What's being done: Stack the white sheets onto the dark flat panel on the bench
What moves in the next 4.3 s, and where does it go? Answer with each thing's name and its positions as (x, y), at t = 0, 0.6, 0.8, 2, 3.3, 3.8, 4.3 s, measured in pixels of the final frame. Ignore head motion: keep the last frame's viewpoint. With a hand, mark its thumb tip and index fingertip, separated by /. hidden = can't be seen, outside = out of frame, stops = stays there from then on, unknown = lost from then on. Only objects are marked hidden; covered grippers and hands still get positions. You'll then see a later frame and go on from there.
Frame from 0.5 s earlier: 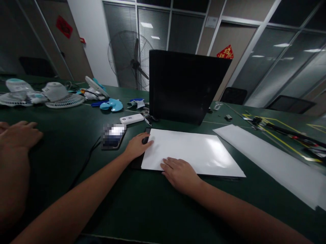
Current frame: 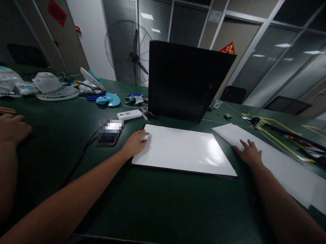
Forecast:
matte white sheet: (267, 157) (272, 160) (271, 160) (184, 148) (182, 148) (182, 148) hidden
matte white sheet: hidden hidden hidden (267, 158) (267, 156) (197, 146) (182, 148)
right hand: (234, 143)/(242, 139) (239, 148)/(239, 149) (242, 145)/(243, 146) (213, 143)/(211, 137) (242, 142)/(243, 137) (195, 164)/(187, 158) (202, 153)/(196, 146)

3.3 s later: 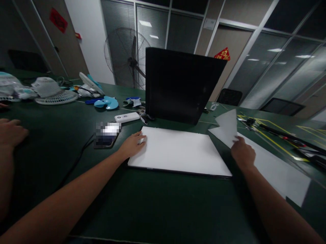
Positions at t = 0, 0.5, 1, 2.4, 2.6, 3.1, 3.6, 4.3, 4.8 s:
matte white sheet: (260, 156) (192, 147) (178, 150) (176, 151) (176, 151) hidden hidden hidden hidden
matte white sheet: hidden (259, 159) (259, 159) (220, 147) (188, 146) (179, 149) (178, 151) (178, 150) (182, 145)
right hand: (236, 143)/(237, 138) (190, 166)/(183, 160) (197, 154)/(191, 148) (203, 152)/(197, 146) (191, 165)/(183, 159) (189, 168)/(181, 160) (215, 145)/(216, 143) (213, 144)/(214, 143) unknown

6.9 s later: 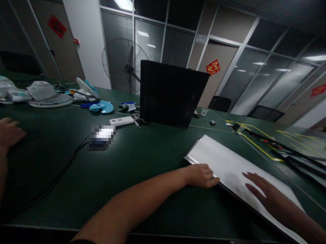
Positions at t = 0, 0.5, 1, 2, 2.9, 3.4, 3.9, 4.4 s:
dark flat panel: (234, 197) (232, 188) (224, 184) (220, 181) (173, 158) (169, 154) stops
matte white sheet: (239, 173) (238, 170) (236, 168) (242, 156) (242, 157) (242, 157) (235, 155) (169, 150)
left hand: (213, 181)/(216, 180) (213, 177)/(215, 175) (212, 172)/(211, 171) (195, 184)/(204, 180) (152, 177)/(155, 164) (148, 162)/(153, 149) (144, 147)/(146, 143) (140, 142)/(138, 135)
right hand: (250, 190)/(243, 175) (224, 169)/(219, 161) (218, 172)/(212, 161) (216, 155)/(214, 149) (218, 148)/(217, 150) (210, 147)/(216, 144) (211, 144)/(212, 144) (148, 168)/(148, 164)

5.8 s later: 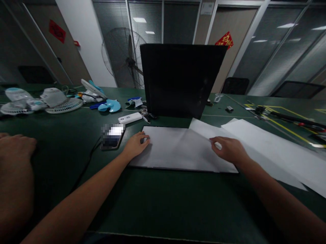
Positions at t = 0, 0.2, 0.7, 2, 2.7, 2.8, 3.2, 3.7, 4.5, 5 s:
matte white sheet: (278, 149) (278, 149) (278, 149) (278, 149) (281, 152) (281, 151) (222, 140) (198, 149) (181, 149) (178, 149)
matte white sheet: (242, 150) (206, 147) (187, 148) (180, 148) (180, 148) (180, 148) (180, 148) hidden hidden hidden
right hand: (213, 144)/(210, 142) (188, 166)/(184, 159) (207, 145)/(206, 143) (234, 139)/(237, 137) (241, 138)/(246, 134) (246, 136)/(252, 133) (208, 141)/(208, 131) (184, 172)/(182, 157) (207, 146)/(203, 144) (236, 139)/(244, 140)

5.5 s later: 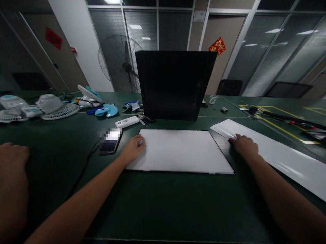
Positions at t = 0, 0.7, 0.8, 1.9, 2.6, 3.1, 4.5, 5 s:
glossy white sheet: (270, 150) (219, 147) (215, 147) (178, 149) (175, 149) (177, 144) (172, 182) (256, 203)
left hand: (144, 143)/(145, 139) (143, 143)/(144, 139) (143, 143)/(144, 139) (143, 146)/(147, 138) (146, 145)/(144, 140) (146, 144)/(144, 140) (166, 190)/(173, 173) (202, 188)/(202, 186)
right hand: (231, 138)/(236, 136) (206, 139)/(206, 129) (202, 142)/(201, 132) (202, 144)/(204, 137) (212, 139)/(215, 137) (220, 133)/(217, 128) unknown

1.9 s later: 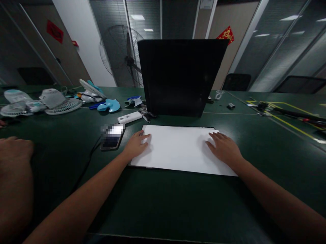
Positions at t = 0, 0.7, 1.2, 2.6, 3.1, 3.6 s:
dark flat panel: hidden hidden (188, 165) hidden hidden (293, 216)
glossy white sheet: (183, 148) (181, 148) (183, 143) (183, 187) (285, 220) (312, 189)
left hand: (146, 143)/(149, 135) (149, 141)/(147, 136) (149, 140)/(147, 137) (170, 189)/(177, 173) (208, 190)/(209, 186) (235, 169)/(238, 164)
right hand: (207, 142)/(209, 135) (218, 137)/(221, 135) (227, 131)/(223, 125) unknown

